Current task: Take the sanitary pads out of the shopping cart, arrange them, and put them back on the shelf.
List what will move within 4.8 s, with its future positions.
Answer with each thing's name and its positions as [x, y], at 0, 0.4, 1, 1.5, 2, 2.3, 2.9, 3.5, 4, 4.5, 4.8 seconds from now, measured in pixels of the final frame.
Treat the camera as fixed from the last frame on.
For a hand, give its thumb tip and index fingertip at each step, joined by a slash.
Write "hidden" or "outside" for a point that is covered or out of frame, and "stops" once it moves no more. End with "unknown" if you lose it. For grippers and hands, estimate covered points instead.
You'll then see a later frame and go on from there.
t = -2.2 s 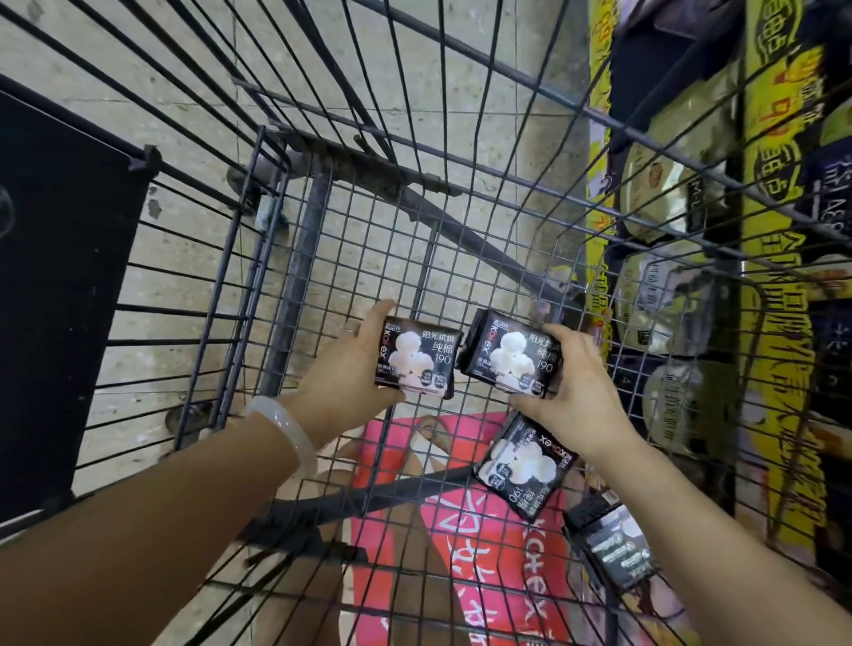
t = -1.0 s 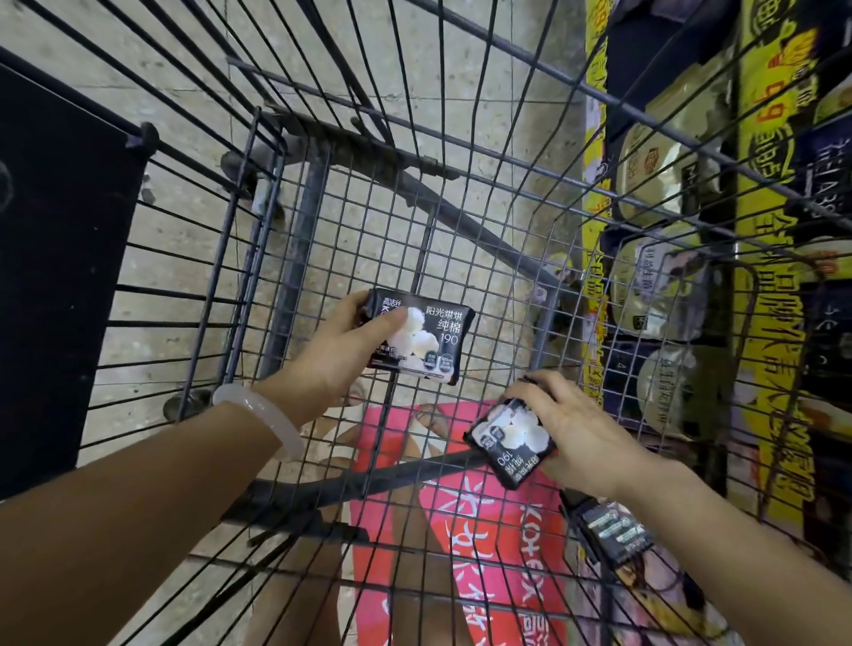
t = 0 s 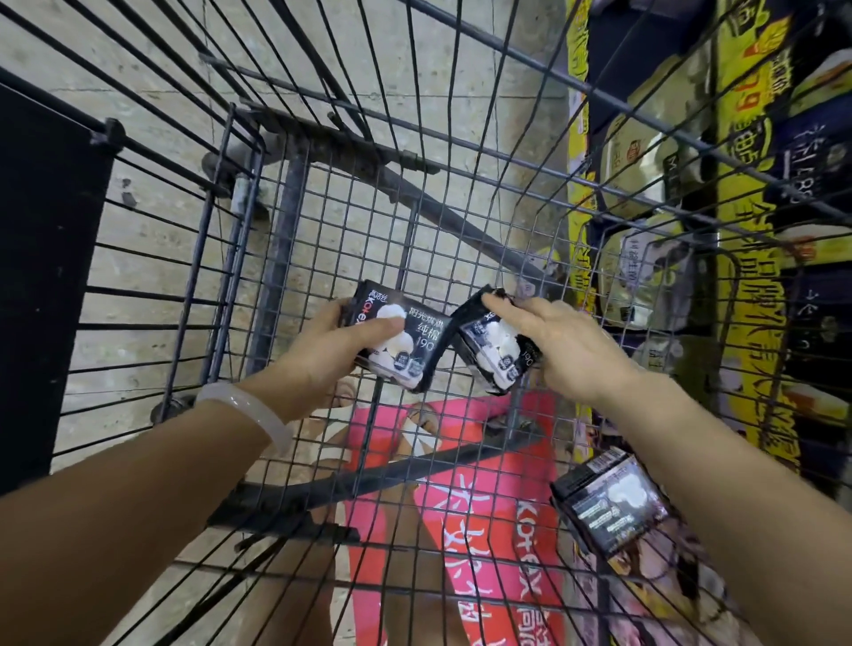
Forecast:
black Kotex sanitary pad pack: [397, 336] [390, 347] [428, 355] [427, 353] [391, 325] [386, 324] [388, 325] [386, 334] [386, 364] [420, 324] [572, 187]
black Kotex sanitary pad pack: [493, 344] [476, 342] [507, 404] [480, 363] [480, 363] [480, 363] [480, 363] hidden hidden hidden hidden
black Kotex sanitary pad pack: [611, 503] [611, 503] [611, 503] [588, 466] [553, 350] [536, 285] [523, 287] [491, 365] [502, 355] [556, 332] outside
left hand: [400, 324]/[385, 312] [395, 336]/[377, 318] [444, 343]/[413, 331] [436, 342]/[407, 325] [395, 308]/[373, 301] [391, 305]/[365, 296] [392, 305]/[367, 300] [396, 334]/[382, 317] [404, 380]/[390, 346] [443, 347]/[447, 323] [694, 244]/[596, 196]
right hand: [556, 347]/[487, 279] [473, 392]/[481, 296] [522, 403]/[530, 326] [594, 487]/[579, 416] [549, 383]/[562, 302] [566, 382]/[563, 331] [509, 315]/[558, 246] [482, 370]/[513, 317] [487, 356]/[512, 326] [564, 308]/[552, 281] outside/[836, 225]

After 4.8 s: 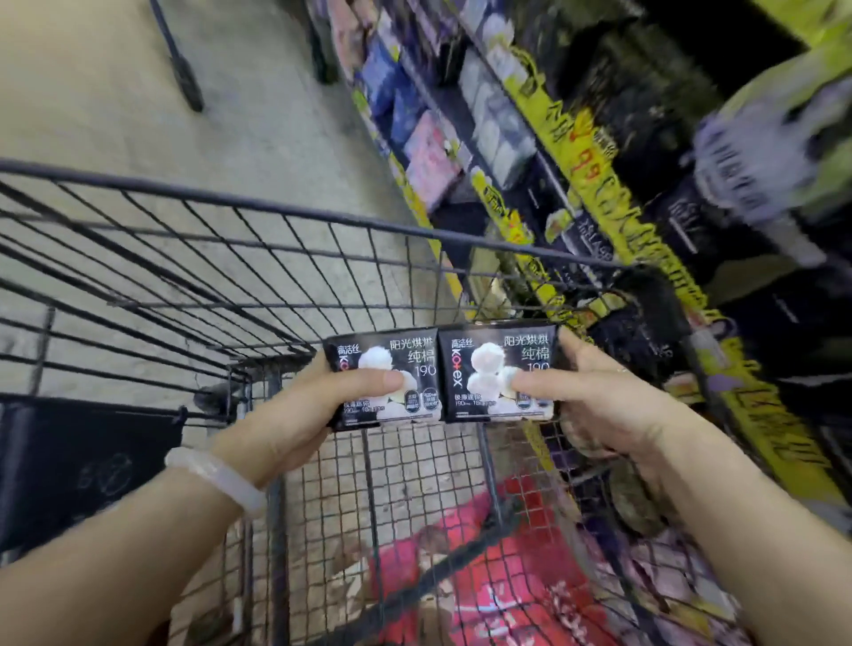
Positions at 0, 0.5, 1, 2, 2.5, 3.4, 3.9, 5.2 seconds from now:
black Kotex sanitary pad pack: [385, 380] outside hidden hidden hidden hidden hidden hidden

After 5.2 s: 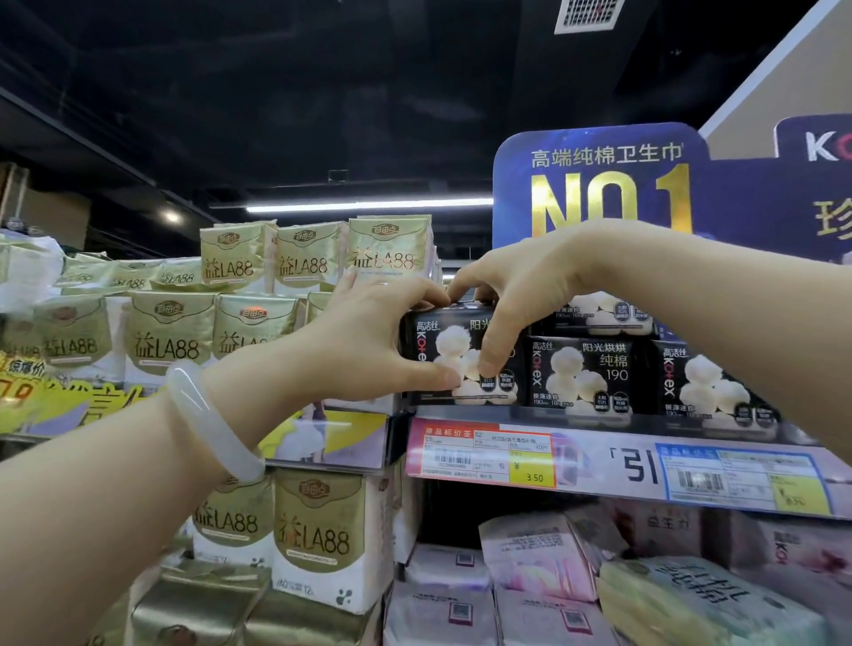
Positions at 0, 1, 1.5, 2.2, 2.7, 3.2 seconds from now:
black Kotex sanitary pad pack: [462, 354] [465, 376] stops
black Kotex sanitary pad pack: [599, 310] [599, 310] [599, 296] [605, 291] [588, 292] [588, 293]
left hand: [469, 375]/[460, 305] [496, 342]/[480, 279] [582, 263]/[536, 299] [604, 291]/[557, 291] [595, 295]/[557, 306] [579, 288]/[528, 276]
right hand: [468, 371]/[437, 302] [512, 269]/[493, 248] [576, 291]/[573, 290] [582, 279]/[570, 279] [565, 278]/[554, 273] [570, 240]/[570, 285]

